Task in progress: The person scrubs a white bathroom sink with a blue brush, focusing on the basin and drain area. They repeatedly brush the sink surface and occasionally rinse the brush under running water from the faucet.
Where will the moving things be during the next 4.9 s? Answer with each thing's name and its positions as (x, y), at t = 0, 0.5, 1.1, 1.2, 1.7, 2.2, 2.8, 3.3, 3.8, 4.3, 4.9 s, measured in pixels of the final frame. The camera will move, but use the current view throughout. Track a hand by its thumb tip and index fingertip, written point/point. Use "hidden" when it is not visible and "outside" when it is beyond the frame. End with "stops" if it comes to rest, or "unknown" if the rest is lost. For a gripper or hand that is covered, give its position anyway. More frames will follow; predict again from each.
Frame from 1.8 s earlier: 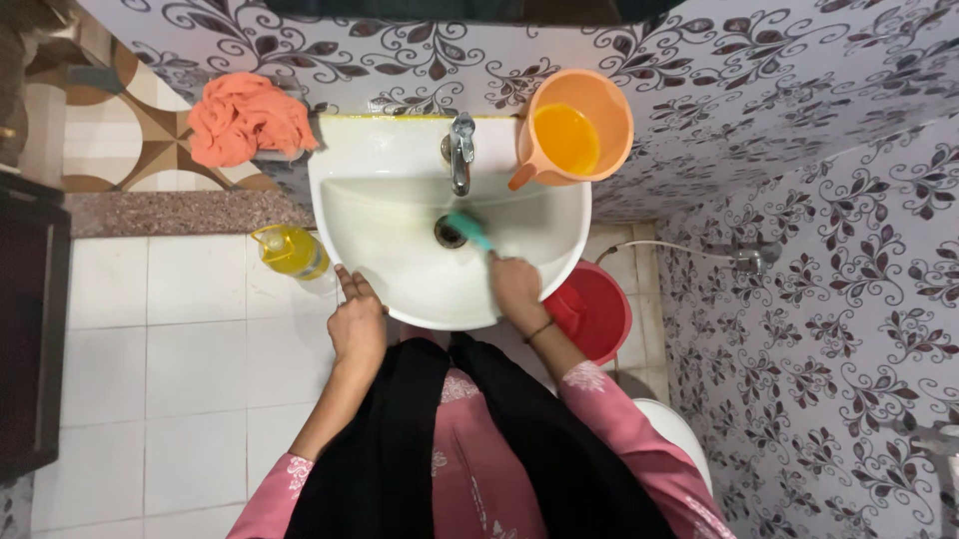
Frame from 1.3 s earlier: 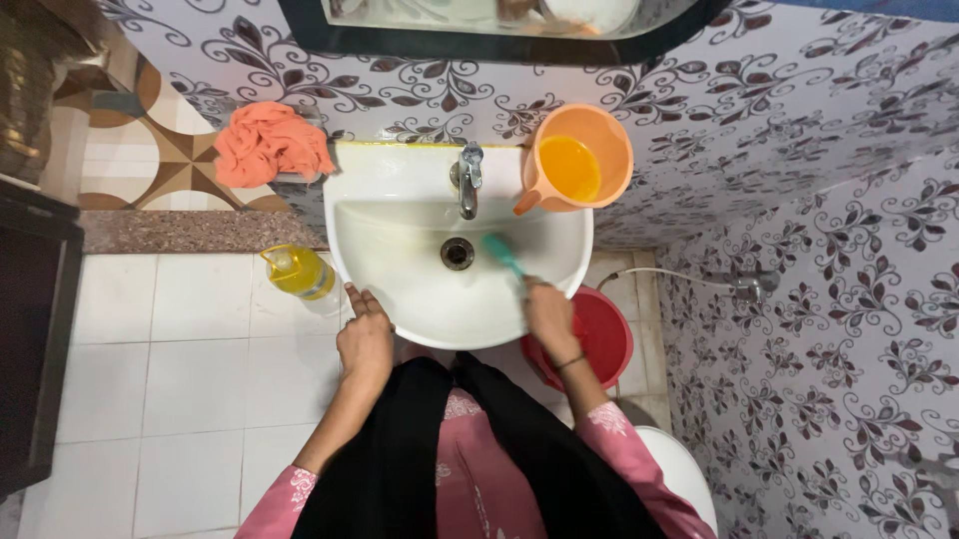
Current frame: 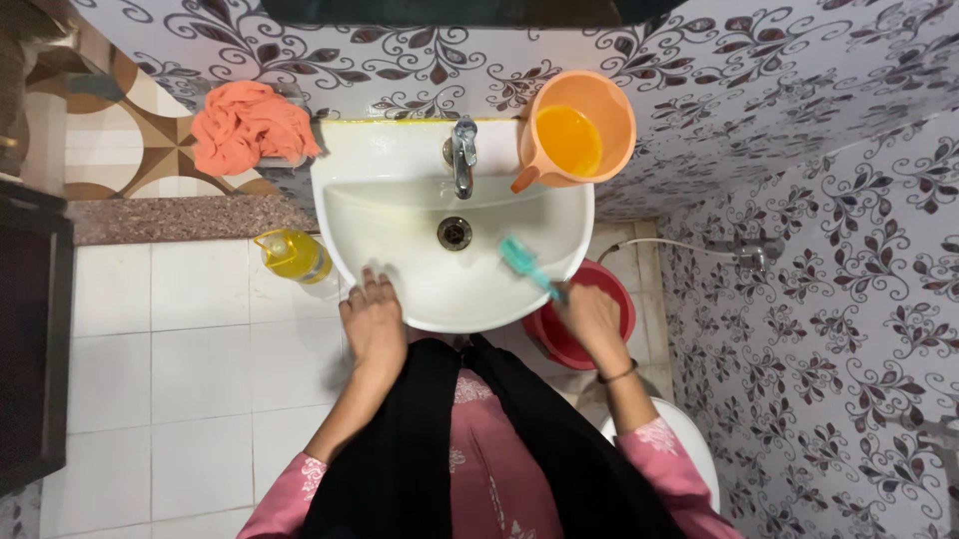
turquoise scrub brush: (535, 273) (534, 247) (532, 246) (551, 215) (525, 271) (525, 262) (520, 242) (453, 297) (483, 304) (495, 260) (508, 232)
left hand: (387, 305)/(378, 272) (469, 300)/(456, 285) (467, 299)/(464, 284) (454, 298)/(453, 281) (423, 280)/(422, 266) (402, 258)/(398, 246) (402, 259)/(398, 251) (402, 256)/(400, 252) (395, 254)/(391, 237) (390, 254)/(372, 226) (388, 254)/(374, 227)
right hand: (549, 304)/(544, 286) (545, 276)/(540, 262) (547, 268)/(544, 262) (559, 258)/(553, 245) (561, 283)/(548, 270) (552, 274)/(545, 268) (539, 271)/(533, 263) (504, 310)/(495, 290) (526, 327)/(509, 302) (512, 292)/(505, 273) (526, 268)/(521, 249)

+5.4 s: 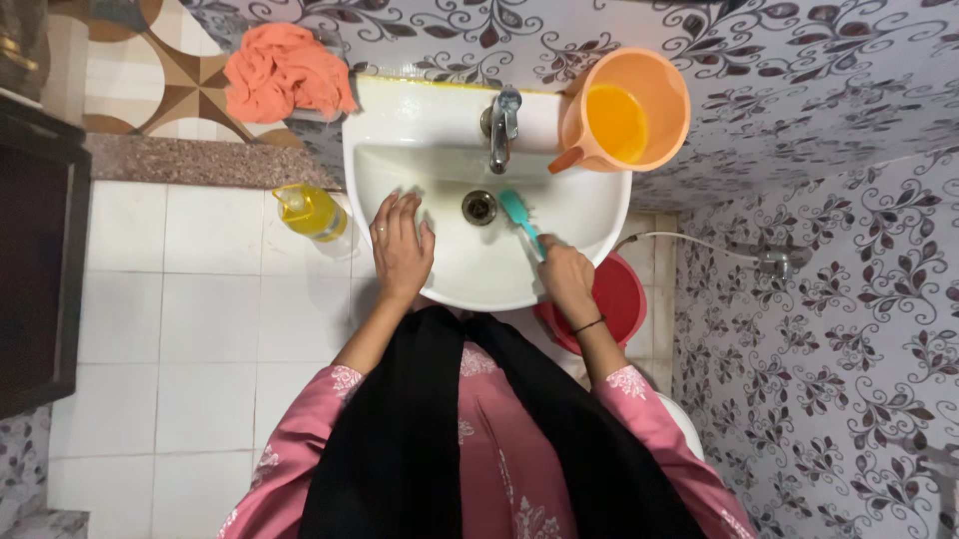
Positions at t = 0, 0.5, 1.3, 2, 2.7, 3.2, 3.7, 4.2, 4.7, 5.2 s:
turquoise scrub brush: (526, 226) (514, 245) (530, 221) (495, 219) (432, 214) (507, 233) (467, 192) (465, 175) (529, 236) (722, 262)
left hand: (423, 223)/(416, 197) (424, 222)/(418, 200) (421, 219)/(400, 189) (410, 218)/(389, 195) (411, 216)/(389, 194) (414, 216)/(395, 191) (414, 217)/(396, 193) (416, 214)/(398, 189) (541, 181)/(525, 148) (599, 127)/(578, 107)
right hand: (539, 265)/(535, 242) (546, 277)/(532, 249) (537, 259)/(543, 238) (513, 254)/(509, 229) (471, 256)/(469, 234) (511, 274)/(514, 266) (490, 252)/(486, 215) (484, 235)/(486, 196) (541, 287)/(545, 253) (721, 331)/(750, 307)

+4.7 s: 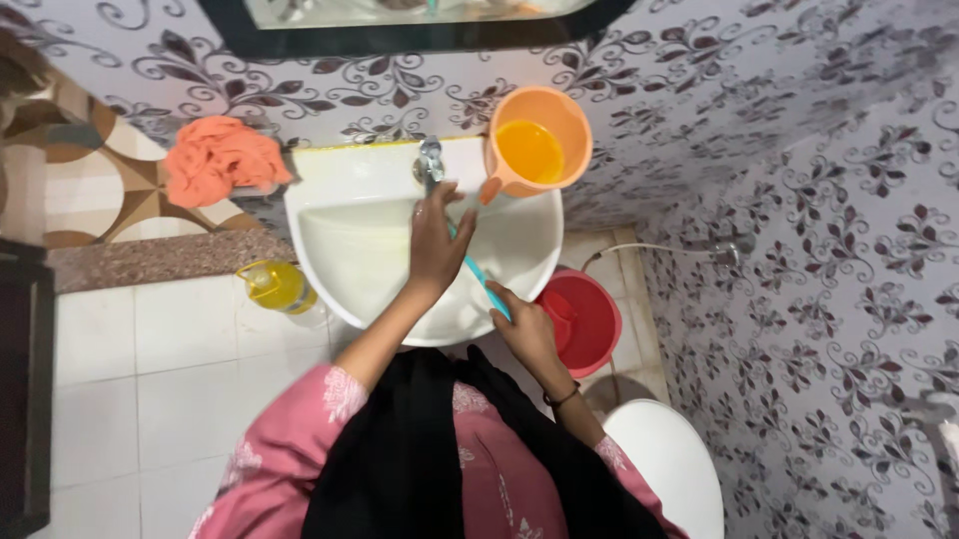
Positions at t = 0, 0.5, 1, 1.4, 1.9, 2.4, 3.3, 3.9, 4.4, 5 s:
turquoise scrub brush: (474, 269) (642, 262) (552, 226) (496, 225) (497, 159) (516, 188) (536, 203) (517, 208) (481, 213) (541, 210)
orange plastic mug: (538, 141) (549, 147) (526, 203) (447, 213) (372, 175) (349, 170) (354, 157) stops
left hand: (470, 218)/(451, 190) (517, 162)/(496, 148) (483, 213)/(467, 193) (404, 235)/(386, 216) (333, 205)/(309, 191) (319, 203)/(295, 190) (317, 187)/(297, 181) (325, 188)/(284, 181) (370, 217)/(323, 185) (376, 214)/(315, 182)
right hand: (493, 315)/(492, 282) (655, 325)/(676, 299) (586, 258)/(589, 236) (541, 265)/(538, 233) (532, 212)/(541, 180) (526, 233)/(530, 209) (546, 250)/(547, 220) (525, 256)/(533, 230) (508, 264)/(509, 239) (537, 248)/(544, 222)

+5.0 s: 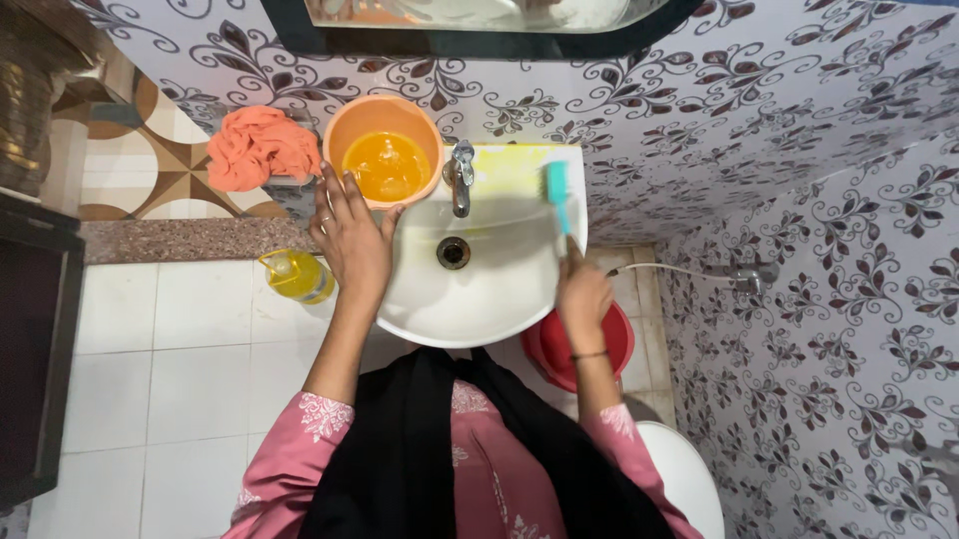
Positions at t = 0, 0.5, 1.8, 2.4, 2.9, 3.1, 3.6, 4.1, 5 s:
turquoise scrub brush: (563, 217) (567, 192) (533, 181) (552, 164) (514, 167) (579, 174) (576, 187) (545, 192) (614, 225)
right hand: (555, 255)/(565, 230) (560, 237)/(568, 214) (545, 221)/(549, 197) (575, 186)/(568, 163) (557, 195)/(551, 173) (592, 195)/(592, 176) (570, 219)/(577, 200) (564, 225)/(571, 202) (622, 259)/(628, 241)

